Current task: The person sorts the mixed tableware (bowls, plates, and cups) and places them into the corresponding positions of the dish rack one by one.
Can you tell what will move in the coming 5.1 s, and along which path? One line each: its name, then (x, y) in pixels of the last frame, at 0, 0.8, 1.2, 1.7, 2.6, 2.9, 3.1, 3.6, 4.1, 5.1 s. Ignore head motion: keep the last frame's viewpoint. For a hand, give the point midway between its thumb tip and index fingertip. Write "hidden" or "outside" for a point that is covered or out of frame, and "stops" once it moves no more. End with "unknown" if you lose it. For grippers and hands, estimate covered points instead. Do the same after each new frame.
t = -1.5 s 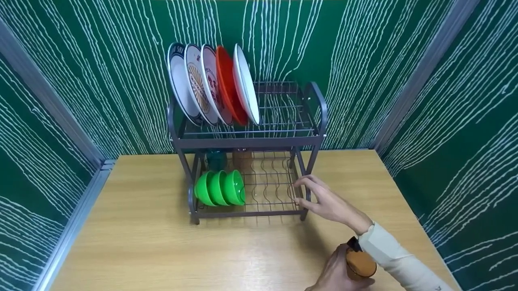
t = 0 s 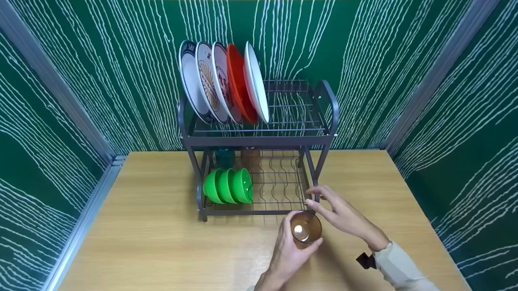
amber glass cup: (306, 228) (299, 225) (301, 226) (304, 232) (298, 227) (296, 225) (295, 224) (293, 217) (287, 214) (281, 188)
left hand: (321, 224) (313, 219) (314, 222) (315, 228) (316, 228) (312, 225) (310, 223) (299, 219) (292, 217) (263, 209)
right hand: (319, 195) (314, 206) (309, 213) (308, 212) (307, 206) (307, 206) (307, 205) (304, 204) (298, 204) (290, 180)

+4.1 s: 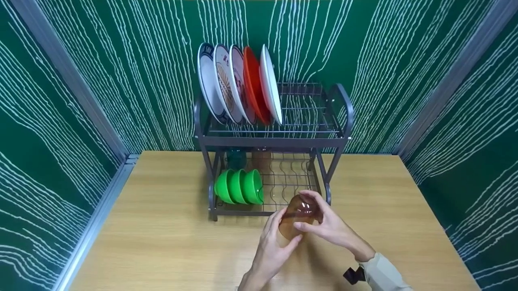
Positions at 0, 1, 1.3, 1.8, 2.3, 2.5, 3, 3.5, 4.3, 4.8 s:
amber glass cup: (299, 217) (292, 190) (290, 180) (288, 167) (289, 161) stops
left hand: (303, 220) (275, 211) (267, 214) (265, 224) (265, 231) (265, 232) (261, 236) (259, 238) (260, 240) (263, 243)
right hand: (309, 206) (301, 182) (299, 172) (297, 159) (303, 148) (304, 145) stops

